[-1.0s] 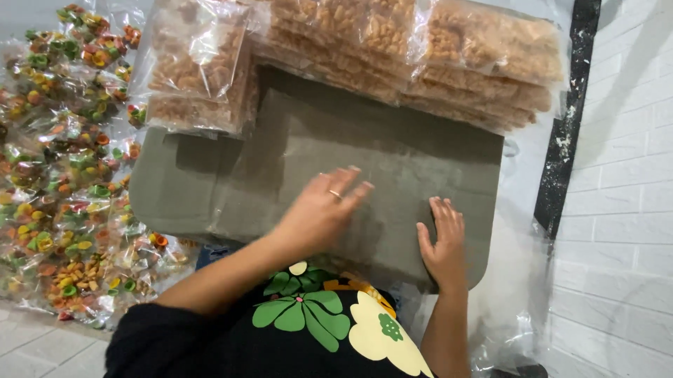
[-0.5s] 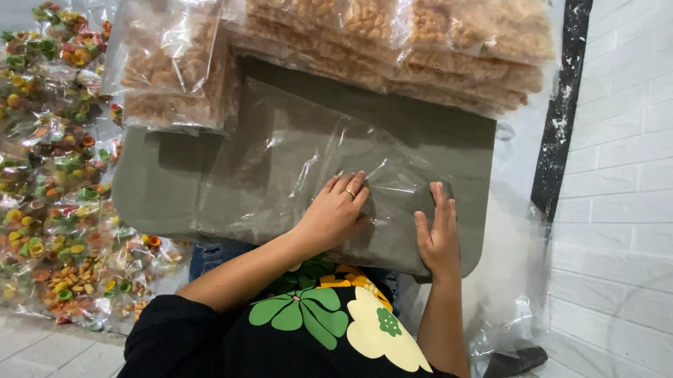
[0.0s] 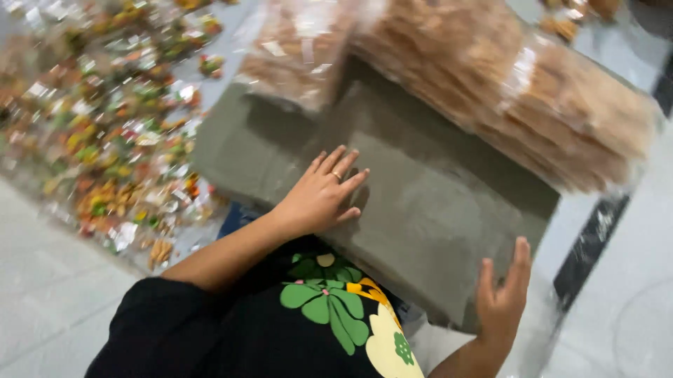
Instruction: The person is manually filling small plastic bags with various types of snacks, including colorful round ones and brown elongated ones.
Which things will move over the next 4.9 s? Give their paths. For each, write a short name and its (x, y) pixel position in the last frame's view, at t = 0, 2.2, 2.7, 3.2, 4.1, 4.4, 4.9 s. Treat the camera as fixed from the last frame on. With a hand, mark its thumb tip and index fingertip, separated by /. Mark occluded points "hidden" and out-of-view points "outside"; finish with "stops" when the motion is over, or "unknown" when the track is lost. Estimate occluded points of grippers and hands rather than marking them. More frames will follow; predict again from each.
small packet of yellow, green and orange snacks: hidden (62, 102) (370, 233) (493, 304) (495, 294) (461, 249) (440, 220)
left hand: (355, 213)/(366, 172) (52, 107)/(45, 105) (351, 239)/(377, 213) (450, 284)/(470, 247) (463, 271)/(461, 268) (463, 280)/(463, 280) (472, 291)/(474, 288)
right hand: (483, 265)/(512, 242) (487, 260)/(502, 241) (403, 273)/(420, 237) (498, 320)/(521, 307) (507, 301)/(526, 290) (487, 285)/(512, 266) (439, 261)/(437, 233)

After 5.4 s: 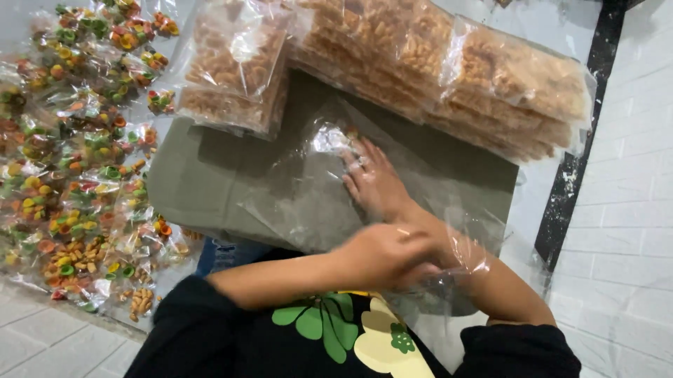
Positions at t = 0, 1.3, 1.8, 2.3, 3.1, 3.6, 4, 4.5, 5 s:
large clear plastic bag: (357, 205) (374, 192) (374, 194) (374, 194) (374, 194) (374, 194) (374, 194) (376, 189) (380, 191)
small packet of yellow, green and orange snacks: (350, 139) (332, 112) stops
small packet of mostly green snacks: hidden hidden hidden hidden (34, 139) (144, 152) (438, 239) (522, 271) (486, 245)
left hand: (433, 264)/(435, 241) (296, 224)/(283, 179) (266, 219)/(261, 187) (80, 145)/(66, 135) (47, 150)/(32, 138) (186, 173)/(184, 117) (388, 242)/(410, 205) (421, 251)/(427, 243) (427, 255)/(425, 254)
right hand: (344, 180)/(347, 162) (391, 219)/(391, 185) unknown

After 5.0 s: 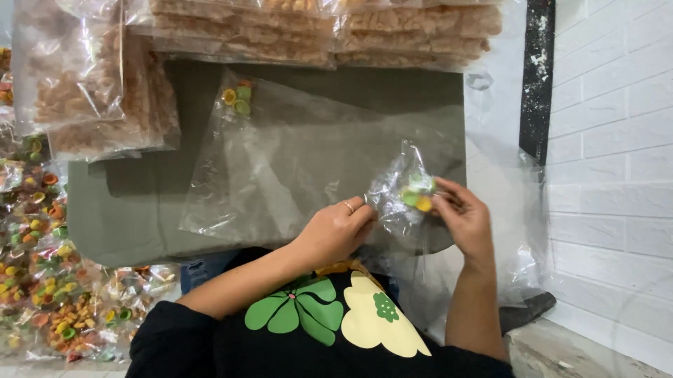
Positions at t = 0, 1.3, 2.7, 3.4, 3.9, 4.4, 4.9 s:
large clear plastic bag: (310, 168) (308, 180) (337, 165) stops
small packet of mostly green snacks: (419, 193) (214, 137) (234, 142) stops
left hand: (370, 221)/(365, 221) (341, 246)/(340, 243) (282, 202)/(295, 194) (359, 338)/(365, 339) (292, 361)/(323, 345) outside (56, 198)/(27, 174)
right hand: (434, 200)/(439, 180) (243, 185)/(222, 150) (434, 162)/(441, 139) (434, 168)/(439, 147) (435, 169)/(442, 147) (437, 166)/(445, 144) (432, 54)/outside

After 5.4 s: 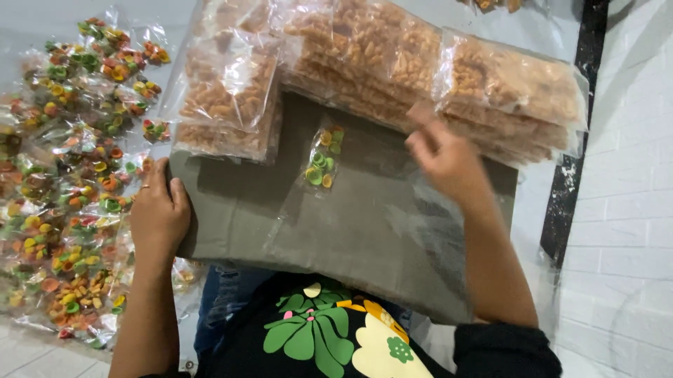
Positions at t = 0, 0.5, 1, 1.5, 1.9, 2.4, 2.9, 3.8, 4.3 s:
small packet of orange, dark and green snacks: hidden hidden (63, 141) (72, 155) outside (343, 222) (412, 255) (520, 277) (514, 281)
left hand: (176, 185)/(166, 161) (41, 168)/(22, 156) (86, 138)/(42, 144) (80, 162)/(60, 158) (11, 206)/outside (355, 245)/(339, 204) (418, 284)/(417, 241) (446, 293)/(443, 272) (443, 288)/(445, 284)
right hand: (411, 140)/(409, 130) (429, 214)/(439, 186) (441, 214)/(453, 191) (444, 219)/(456, 195) (478, 220)/(481, 197) (417, 278)/(433, 239) (412, 262)/(422, 245) (524, 289)/(536, 276) (518, 297)/(531, 279)

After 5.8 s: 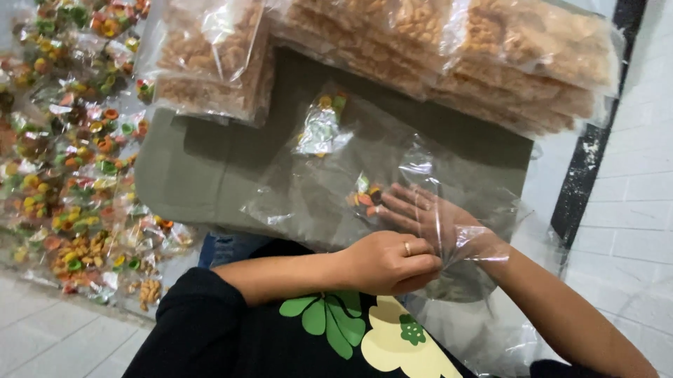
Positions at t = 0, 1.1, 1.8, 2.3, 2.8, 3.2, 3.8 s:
large clear plastic bag: (389, 200) (385, 197) (391, 186) stops
small packet of orange, dark and green snacks: (366, 197) (296, 178) stops
left hand: (439, 270)/(437, 267) (376, 250)/(379, 235) (292, 212)/(293, 180) outside (56, 182)/(30, 175) (63, 159)/(27, 166) (67, 164)/(22, 168)
right hand: (400, 241)/(377, 211) (383, 248)/(362, 215) (473, 226)/(485, 198) (468, 216)/(484, 193) (467, 215)/(476, 194) (447, 231)/(452, 206) (448, 235)/(455, 212)

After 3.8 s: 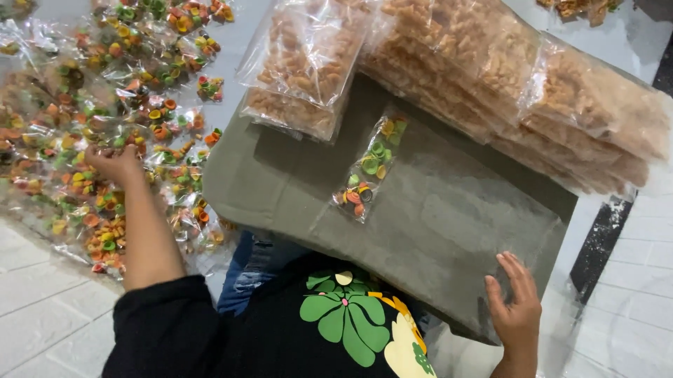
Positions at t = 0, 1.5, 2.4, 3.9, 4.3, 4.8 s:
large clear plastic bag: (436, 215) (436, 215) (436, 215) (424, 229) (418, 237) (415, 234)
small packet of orange, yellow and green snacks: (116, 144) (446, 292) (447, 286) (399, 245) (348, 225) (320, 222)
left hand: (128, 145)/(90, 142) (432, 298)/(450, 283) (442, 292)/(445, 278) (467, 307)/(475, 296) (457, 315)/(464, 305) (458, 310)/(460, 303)
right hand: (488, 282)/(498, 260) (439, 316)/(455, 287) (436, 307)/(475, 278) (418, 256)/(409, 239) (363, 233)/(355, 212) (343, 229)/(324, 215)

